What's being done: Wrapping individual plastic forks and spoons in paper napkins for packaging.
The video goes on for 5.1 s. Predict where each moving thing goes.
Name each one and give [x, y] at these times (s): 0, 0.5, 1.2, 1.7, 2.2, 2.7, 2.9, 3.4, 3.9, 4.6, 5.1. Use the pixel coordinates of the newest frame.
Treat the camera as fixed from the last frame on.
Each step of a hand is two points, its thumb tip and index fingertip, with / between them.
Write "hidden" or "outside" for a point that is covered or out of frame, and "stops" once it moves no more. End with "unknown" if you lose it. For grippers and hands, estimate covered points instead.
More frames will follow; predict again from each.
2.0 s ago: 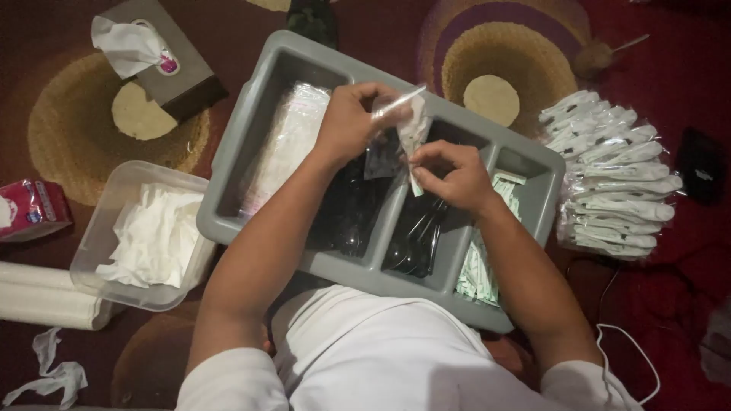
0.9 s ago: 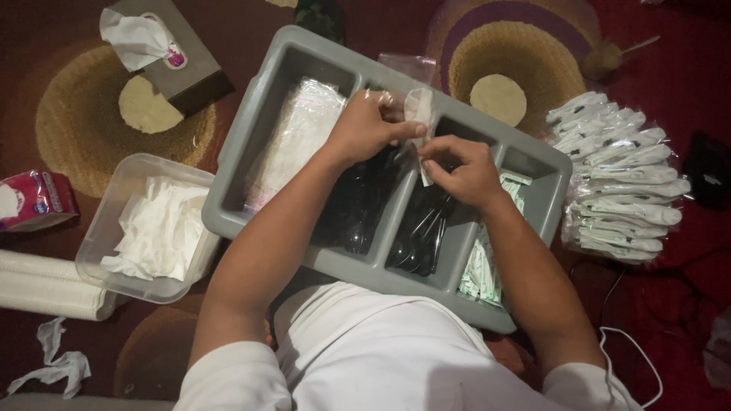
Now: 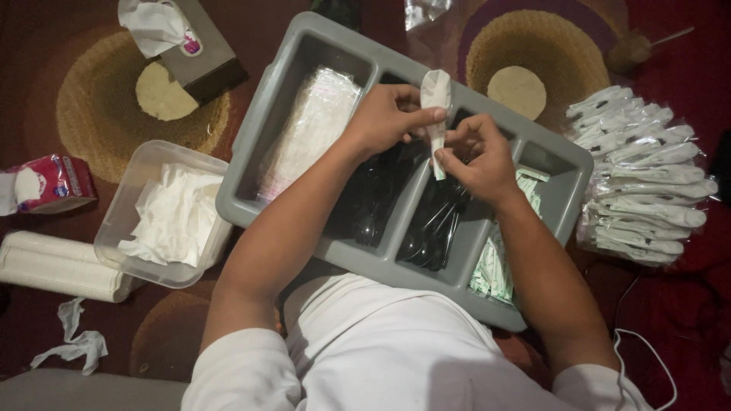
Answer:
napkin-wrapped cutlery set: [436, 121] [432, 117] [424, 85] [421, 80] [430, 71] [423, 68] [421, 68] [429, 60] [429, 61] [431, 82] [454, 78]
clear plastic sleeve: [428, 63] [415, 54] [405, 50] [403, 50] [418, 55] [413, 54] [413, 55] [427, 65] [430, 75] [431, 96] [446, 102]
left hand: [441, 117]/[430, 110] [441, 123]/[429, 113] [432, 99]/[423, 98] [430, 96]/[423, 101] [450, 125]/[438, 125] [448, 118]/[434, 120] [445, 119]/[434, 120] [453, 132]/[439, 134] [451, 134]/[440, 140] [448, 112]/[439, 124] [451, 129]/[444, 137]
right hand: [441, 153]/[460, 137] [442, 148]/[473, 121] [448, 144]/[482, 102] [453, 139]/[481, 110] [457, 133]/[485, 109] [453, 139]/[461, 119] [452, 143]/[463, 115] [452, 140]/[464, 117] [448, 141]/[460, 119] [447, 145]/[454, 136] [487, 120]/[481, 98]

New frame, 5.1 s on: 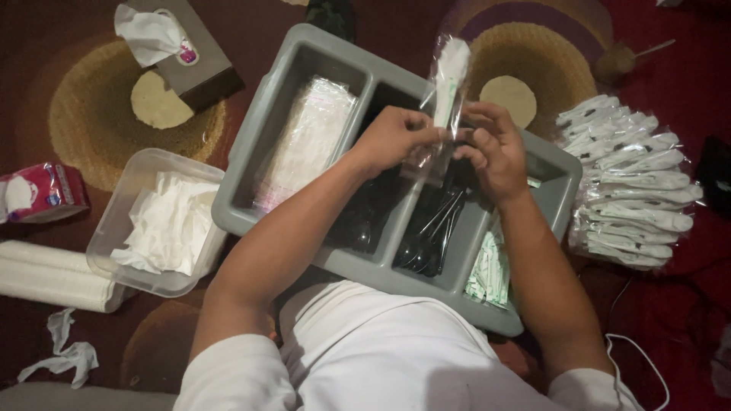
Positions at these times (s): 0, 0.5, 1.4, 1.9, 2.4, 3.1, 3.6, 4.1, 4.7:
napkin-wrapped cutlery set: [448, 87] [471, 112] [474, 116] [464, 96] [540, 84] [661, 227] [657, 201] [623, 206] [623, 206]
clear plastic sleeve: [441, 110] [458, 132] [460, 133] [452, 117] [523, 96] [651, 229] [644, 205] [617, 206] [617, 206]
left hand: [445, 136]/[439, 144] [454, 161]/[441, 166] [453, 163]/[443, 167] [443, 145]/[435, 153] [456, 148]/[457, 149] [442, 154]/[443, 147] [435, 147]/[430, 138] [434, 147]/[431, 138] [319, 63]/[302, 39]
right hand: [480, 127]/[474, 106] [493, 118]/[488, 93] [512, 102]/[515, 74] [467, 138]/[463, 108] [523, 122]/[538, 81] [648, 206]/[674, 198] [646, 187]/[679, 179] [458, 110]/[470, 87] [438, 117]/[450, 101]

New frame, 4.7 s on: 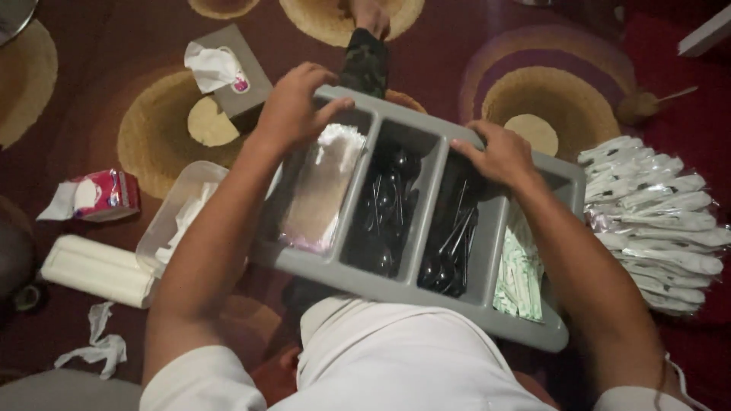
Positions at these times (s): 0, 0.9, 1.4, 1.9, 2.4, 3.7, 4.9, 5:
gray four-compartment cutlery tray: [416, 212] [412, 220] [415, 221] [416, 220] [421, 217] [430, 200] [435, 201] [437, 200]
left hand: [347, 103]/[332, 84] [352, 124]/[327, 113] [354, 126]/[331, 111] [353, 125]/[332, 110] [355, 124]/[333, 106] [331, 134]/[326, 133] [184, 202]/[191, 196] [192, 198]/[191, 199]
right hand: [457, 145]/[468, 130] [437, 147]/[445, 129] [440, 151]/[447, 130] [440, 151]/[447, 130] [445, 151]/[452, 129] [450, 150]/[457, 125] [456, 145]/[465, 122] [458, 144]/[469, 122]

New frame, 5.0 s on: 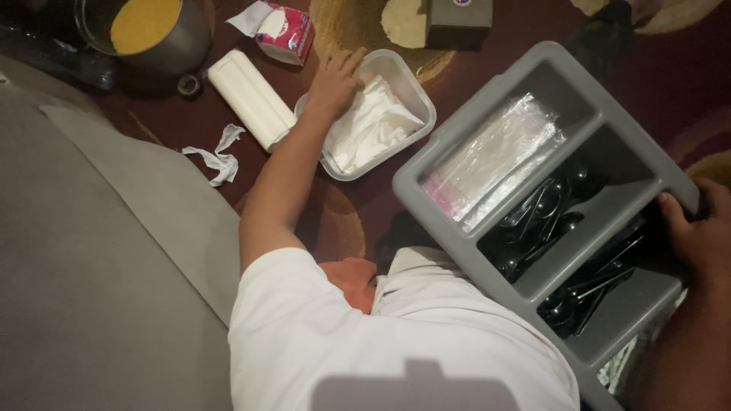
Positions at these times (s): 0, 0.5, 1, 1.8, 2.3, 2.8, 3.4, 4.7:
gray four-compartment cutlery tray: [587, 235] [589, 241] [570, 242] stops
white paper napkin: [368, 110] [366, 99] [423, 58] [661, 238] [643, 236] [647, 231] [656, 218] [698, 197]
left hand: [361, 87]/[359, 87] [364, 73]/[366, 70] [432, 26]/[446, 13] [727, 179]/outside [692, 209]/[694, 187] [705, 178]/[694, 181] [722, 167]/[707, 156] [703, 120]/[703, 107]
right hand: [664, 198]/[699, 183] [668, 203]/[700, 189] [660, 205]/[680, 185] [667, 242]/[685, 213] [668, 226]/[665, 216] [672, 217]/[663, 215] [701, 218]/[684, 217] outside

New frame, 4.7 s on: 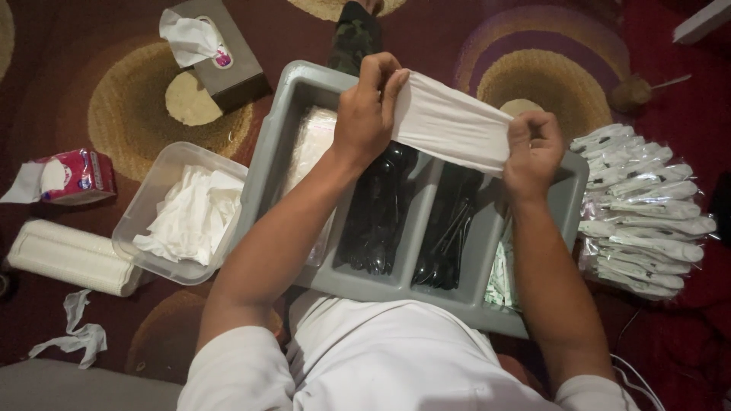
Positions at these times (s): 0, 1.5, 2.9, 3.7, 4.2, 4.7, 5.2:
white paper napkin: [452, 124] [439, 200] [442, 198] [436, 216] [428, 200] [442, 153] [442, 164]
left hand: [402, 77]/[396, 68] [454, 204]/[456, 165] [458, 191]/[470, 151] [438, 233]/[456, 229] [441, 193]/[466, 170] [449, 165]/[462, 84] [450, 181]/[466, 98]
right hand: [514, 122]/[517, 125] [473, 154]/[478, 152] [476, 152]/[481, 149] [464, 154]/[469, 151] [513, 122]/[513, 122] [509, 195]/[473, 128] [493, 173]/[456, 128]

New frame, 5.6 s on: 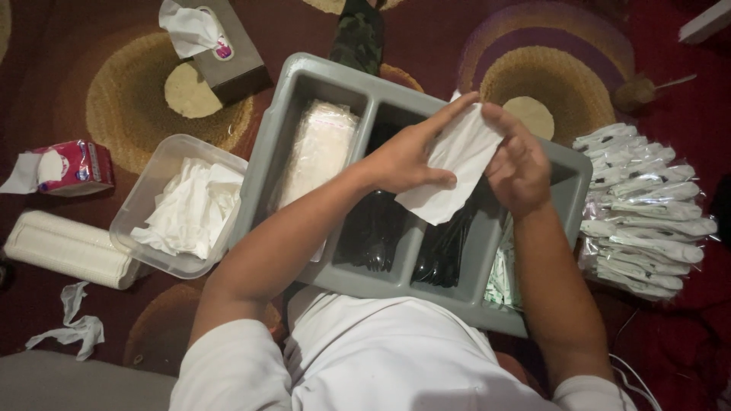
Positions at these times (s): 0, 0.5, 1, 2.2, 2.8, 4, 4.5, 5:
white paper napkin: [453, 161] [479, 136] [517, 119] [521, 116] [506, 105] [488, 130] stops
black plastic fork: hidden hidden hidden [426, 122] [484, 152] [483, 149] stops
left hand: [454, 182]/[471, 95] [452, 182]/[467, 96] [419, 137]/[424, 109] [418, 145]/[398, 146] [474, 172]/[454, 166] [470, 179]/[466, 151] [461, 173]/[458, 166] [463, 169]/[456, 170]
right hand: [514, 140]/[490, 106] [525, 126]/[530, 83] [553, 119]/[579, 78] [554, 125]/[574, 82] [500, 143]/[552, 87] [487, 139]/[545, 89] [496, 140]/[541, 87] [501, 139]/[540, 89]

